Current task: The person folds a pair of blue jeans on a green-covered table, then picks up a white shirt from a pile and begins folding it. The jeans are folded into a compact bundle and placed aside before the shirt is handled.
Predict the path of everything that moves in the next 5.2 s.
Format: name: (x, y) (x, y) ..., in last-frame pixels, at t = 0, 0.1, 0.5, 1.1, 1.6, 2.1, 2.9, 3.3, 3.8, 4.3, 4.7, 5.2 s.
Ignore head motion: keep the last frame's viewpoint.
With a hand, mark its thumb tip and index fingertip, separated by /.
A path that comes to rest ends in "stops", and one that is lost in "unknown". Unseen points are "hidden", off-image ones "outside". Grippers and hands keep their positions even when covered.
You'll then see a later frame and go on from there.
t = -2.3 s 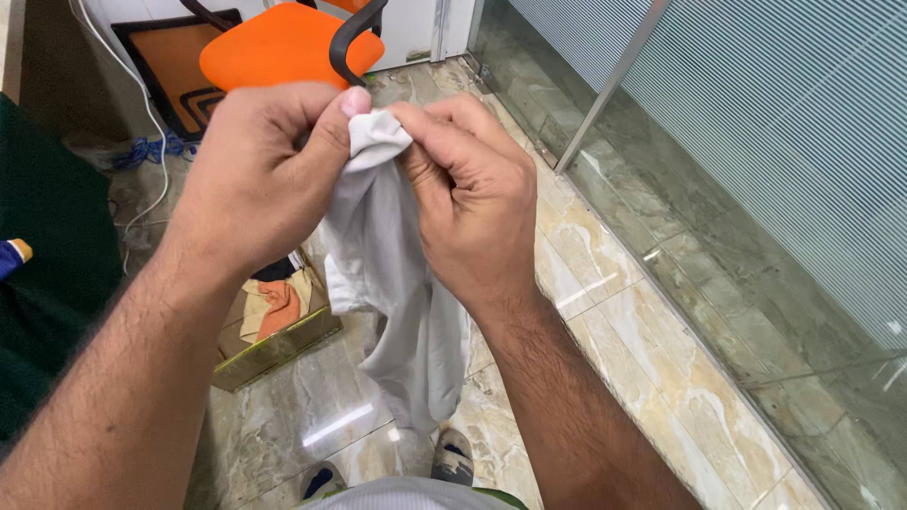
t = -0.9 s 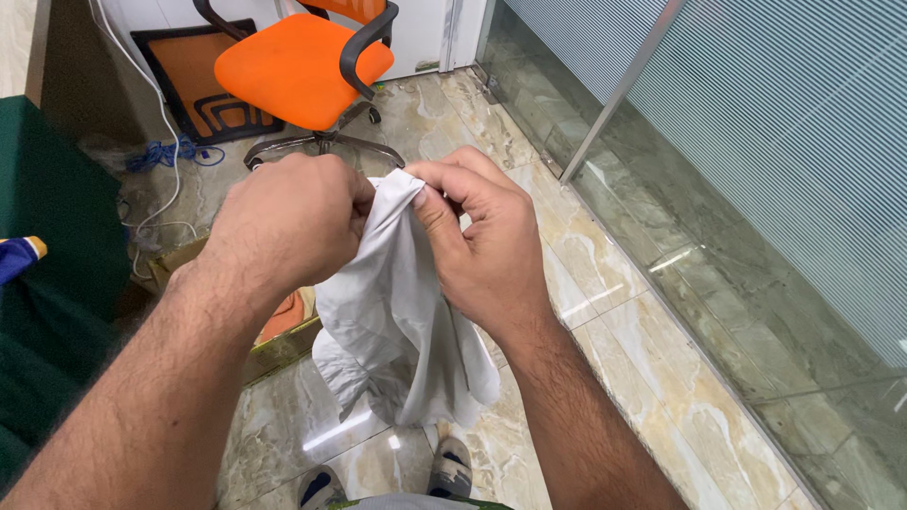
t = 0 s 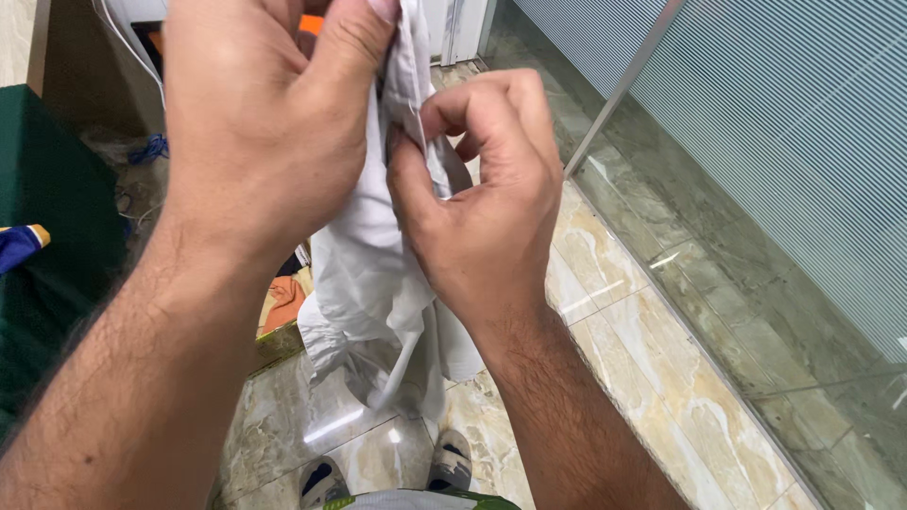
white shirt: (371, 255) (368, 242) (359, 240) (428, 235) (453, 246) (421, 227) (418, 242) (354, 342) (453, 205) (470, 181) (404, 247) (405, 227)
left hand: outside/(380, 18) outside/(323, 39) (315, 50)/(322, 43) (429, 145)/(405, 115) (419, 224)/(400, 229) (390, 77)/(420, 65) (380, 176)/(387, 202) (420, 181)/(425, 194) (422, 280)/(419, 273) (380, 202)/(394, 195) (389, 227)/(366, 202) (290, 200)/(340, 211)
right hand: (406, 138)/(430, 128) (397, 164)/(410, 141) (390, 96)/(396, 142) (528, 74)/(489, 133) (532, 101)/(504, 161) (390, 248)/(424, 176) (478, 155)/(553, 209) (363, 271)/(381, 284) (490, 146)/(470, 131) (378, 197)/(418, 199) (474, 141)/(422, 149) (498, 78)/(435, 101)

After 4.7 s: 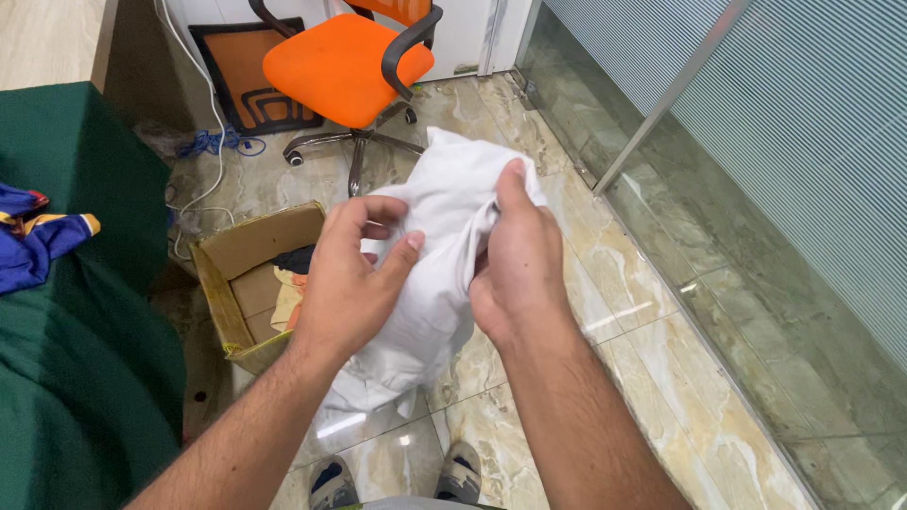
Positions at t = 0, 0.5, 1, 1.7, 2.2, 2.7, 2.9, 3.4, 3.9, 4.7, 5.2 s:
white shirt: (432, 262) (436, 243) (487, 300) (485, 247) (477, 284) (520, 274) (496, 281) (432, 242) (428, 296) (449, 343) (430, 298)
left hand: (419, 241)/(398, 211) (323, 205)/(371, 217) (441, 300)/(462, 305) (475, 300)/(503, 239) (384, 252)/(376, 237) (475, 376)/(478, 354) (447, 273)/(464, 270) (370, 143)/(422, 127) (418, 222)/(414, 208) (465, 276)/(438, 265) (381, 198)/(369, 209)
right hand: (515, 163)/(461, 164) (549, 103)/(481, 120) (592, 129)/(543, 154) (602, 197)/(559, 182) (624, 165)/(572, 150) (635, 155)/(576, 136) (609, 158)/(537, 148) (414, 316)/(407, 309) (485, 208)/(429, 214) (468, 198)/(448, 215) (467, 219)/(455, 214)

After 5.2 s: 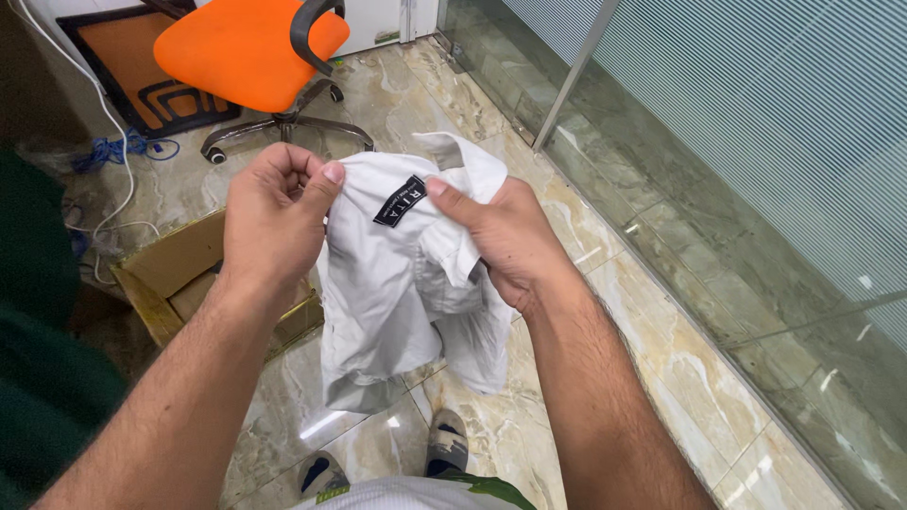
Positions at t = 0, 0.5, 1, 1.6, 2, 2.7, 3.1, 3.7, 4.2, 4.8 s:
white shirt: (404, 269) (448, 255) (402, 279) (421, 246) (418, 231) (420, 280) (357, 281) (382, 244) (449, 284) (429, 258)
left hand: (341, 167)/(330, 181) (463, 272)/(420, 221) (364, 143)/(398, 153) (467, 252)/(445, 179) (340, 117)/(373, 131) (418, 191)/(430, 174) (302, 115)/(374, 126) (348, 162)/(357, 146) (418, 214)/(384, 211) (394, 190)/(360, 133)
right hand: (435, 183)/(422, 178) (531, 116)/(488, 125) (380, 234)/(391, 197) (453, 123)/(464, 108) (442, 142)/(455, 118) (444, 125)/(436, 178) (354, 191)/(363, 214) (446, 187)/(439, 203) (465, 142)/(480, 165) (486, 125)/(475, 161)

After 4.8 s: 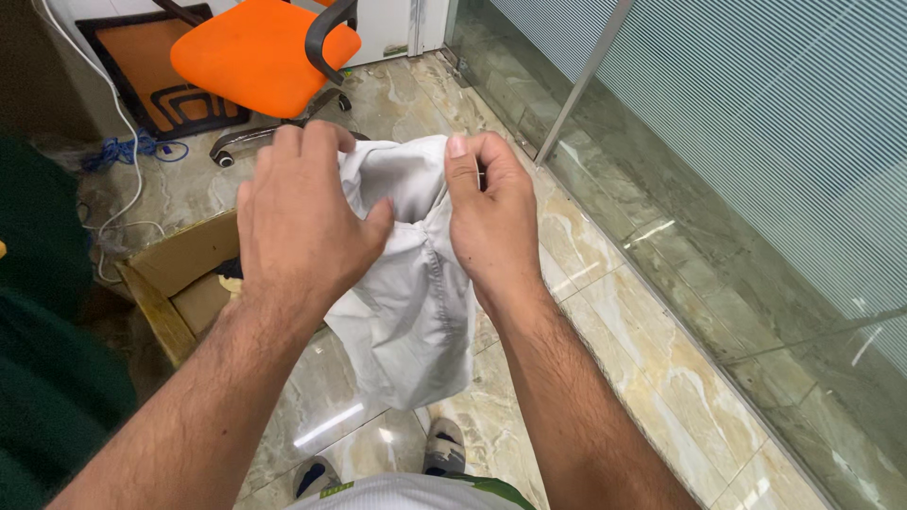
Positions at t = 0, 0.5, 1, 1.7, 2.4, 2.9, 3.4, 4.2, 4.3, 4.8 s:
white shirt: (408, 269) (352, 286) (331, 264) (389, 274) (337, 296) (313, 326) (346, 287) (360, 311) (359, 319) (373, 298)
left hand: (371, 205)/(335, 152) (360, 163)/(359, 162) (260, 108)/(282, 131) (364, 255)/(309, 239) (329, 173)/(341, 198) (350, 218)/(340, 232) (331, 183)/(337, 184) (329, 298)/(327, 274) (329, 293)/(327, 270) (364, 311)/(387, 294)
right hand: (456, 140)/(447, 174) (371, 229)/(401, 238) (417, 236)/(455, 193) (421, 142)/(409, 176) (393, 214)/(409, 194) (359, 279)/(365, 278) (360, 167)/(346, 154) (342, 200)/(330, 190) (348, 204)/(336, 196) (393, 168)/(384, 169)

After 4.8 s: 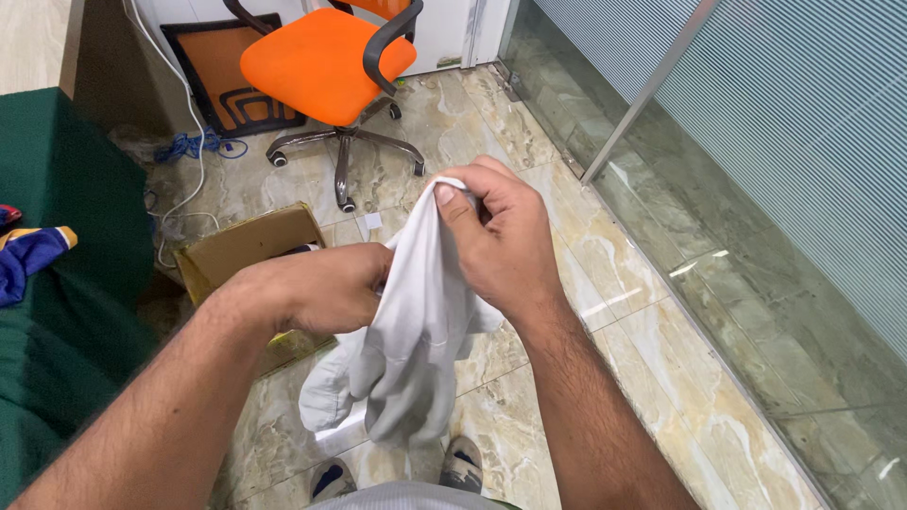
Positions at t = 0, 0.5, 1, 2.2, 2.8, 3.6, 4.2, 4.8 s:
white shirt: (411, 312) (429, 292) (438, 277) (452, 283) (433, 285) (431, 288) (426, 287) (400, 293)
left hand: (401, 323)/(424, 309) (420, 234)/(426, 235) (415, 181)/(414, 166) (434, 241)/(420, 200) (426, 217)/(414, 224) (429, 223)/(417, 215) (419, 167)/(414, 179) (366, 94)/(378, 130)
right hand: (441, 189)/(433, 189) (486, 165)/(469, 164) (503, 198)/(492, 184) (509, 178)/(459, 204) (500, 187)/(460, 220) (501, 194)/(473, 217) (478, 211)/(466, 220) (426, 212)/(442, 178)

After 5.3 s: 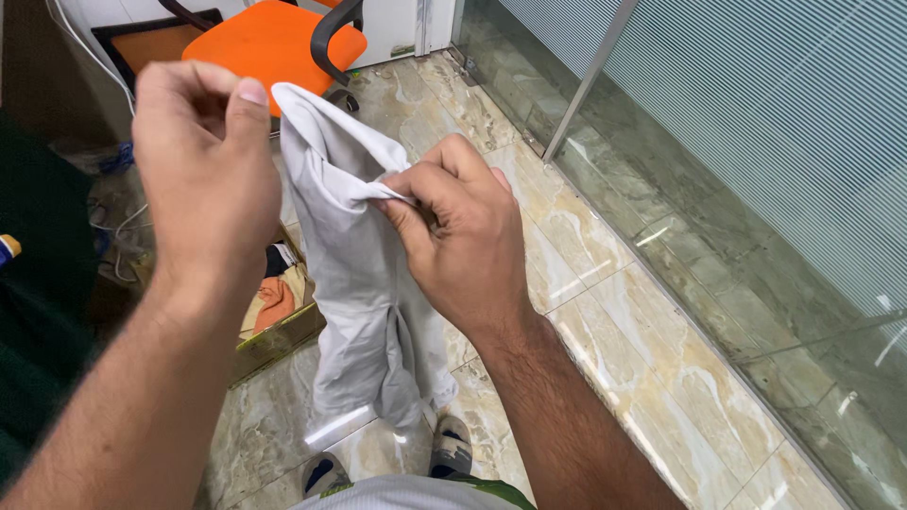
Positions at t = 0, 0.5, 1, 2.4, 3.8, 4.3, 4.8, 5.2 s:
white shirt: (361, 262) (370, 286) (362, 283) (381, 275) (370, 291) (382, 255) (335, 238) (373, 212)
left hand: (269, 61)/(264, 78) (328, 157)/(315, 161) (348, 227)/(321, 152) (383, 213)/(370, 205) (380, 197)/(368, 186) (396, 185)/(359, 136) (252, 17)/(278, 52) (247, 55)/(195, 27)
right hand: (381, 203)/(391, 191) (389, 195)/(398, 191) (370, 216)/(369, 198) (432, 162)/(404, 150) (384, 158)/(378, 180) (416, 72)/(391, 105) (315, 170)/(326, 135) (385, 142)/(376, 150)

